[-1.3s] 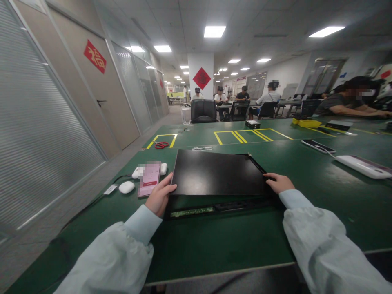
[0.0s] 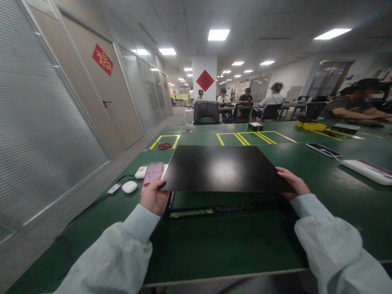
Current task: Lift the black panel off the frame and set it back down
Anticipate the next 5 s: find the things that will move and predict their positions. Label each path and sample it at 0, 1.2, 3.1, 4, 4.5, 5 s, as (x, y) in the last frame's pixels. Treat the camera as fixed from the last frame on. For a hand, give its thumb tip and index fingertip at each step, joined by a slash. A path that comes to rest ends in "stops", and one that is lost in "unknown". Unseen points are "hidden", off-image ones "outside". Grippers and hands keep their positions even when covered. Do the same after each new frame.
black flat panel: (222, 168) (294, 163) hidden (216, 168) (219, 170) (219, 178)
left hand: (167, 180)/(169, 166) (184, 195)/(184, 184) (182, 194)/(184, 186) (161, 178)/(162, 167) (172, 183)/(173, 172) (177, 192)/(173, 184)
right hand: (276, 173)/(270, 171) (296, 172)/(307, 171) unknown

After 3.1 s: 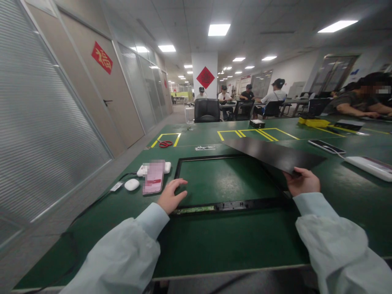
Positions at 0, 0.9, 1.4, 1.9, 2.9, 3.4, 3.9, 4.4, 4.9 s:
black flat panel: hidden (219, 166) (222, 168) (222, 176) stops
left hand: (185, 191)/(187, 184) (164, 176)/(165, 165) (175, 181)/(176, 170) (180, 190)/(176, 182) (182, 191)/(178, 182) (184, 193)/(180, 183) (184, 194)/(180, 182) (184, 189)/(179, 178) (183, 188)/(178, 179)

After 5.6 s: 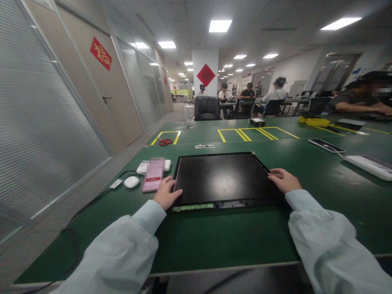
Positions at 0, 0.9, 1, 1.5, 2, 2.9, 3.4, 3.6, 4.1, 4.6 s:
black flat panel: (220, 178) (221, 178) (222, 178) (221, 179) (221, 179) (221, 173) (221, 173) stops
left hand: (183, 191)/(178, 184) (179, 189)/(177, 177) (179, 189)/(175, 176) (174, 189)/(175, 181) (173, 191)/(177, 185) (177, 179)/(174, 171) (178, 178)/(171, 171) (178, 178)/(176, 171) (181, 178)/(181, 168) (182, 181)/(181, 168)

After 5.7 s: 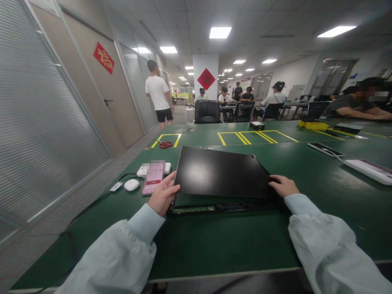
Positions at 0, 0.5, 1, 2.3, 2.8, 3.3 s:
black flat panel: (222, 171) (223, 168) (221, 165) hidden (297, 162) (294, 163)
left hand: (182, 186)/(180, 171) (182, 186)/(179, 168) (172, 179)/(171, 166) (184, 187)/(182, 177) (183, 194)/(184, 184) (183, 196)/(185, 186)

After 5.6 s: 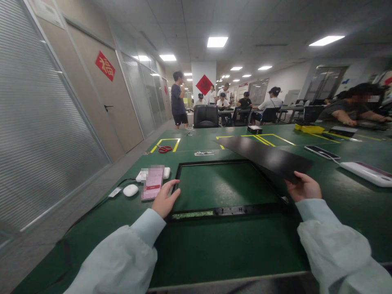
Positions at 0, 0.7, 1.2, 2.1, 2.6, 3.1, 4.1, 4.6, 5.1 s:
black flat panel: hidden (221, 172) (211, 171) (219, 178) (220, 180) stops
left hand: (180, 190)/(180, 182) (166, 182)/(169, 170) (165, 182)/(166, 170) (177, 190)/(176, 179) (178, 191)/(177, 180) (180, 191)/(181, 180) (181, 193)/(180, 182) stops

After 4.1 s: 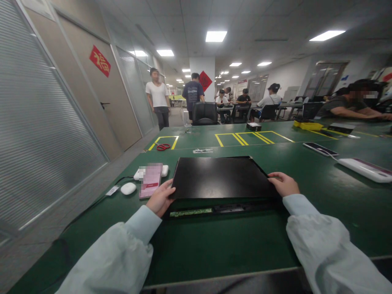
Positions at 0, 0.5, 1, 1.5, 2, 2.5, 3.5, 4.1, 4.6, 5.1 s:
left hand: (178, 190)/(177, 179) (177, 190)/(176, 180) (177, 190)/(175, 180) (177, 190)/(175, 180) (177, 190)/(175, 181) (177, 190)/(175, 180) (177, 192)/(175, 182) (178, 191)/(176, 181) (178, 197)/(175, 188) (179, 196)/(176, 190)

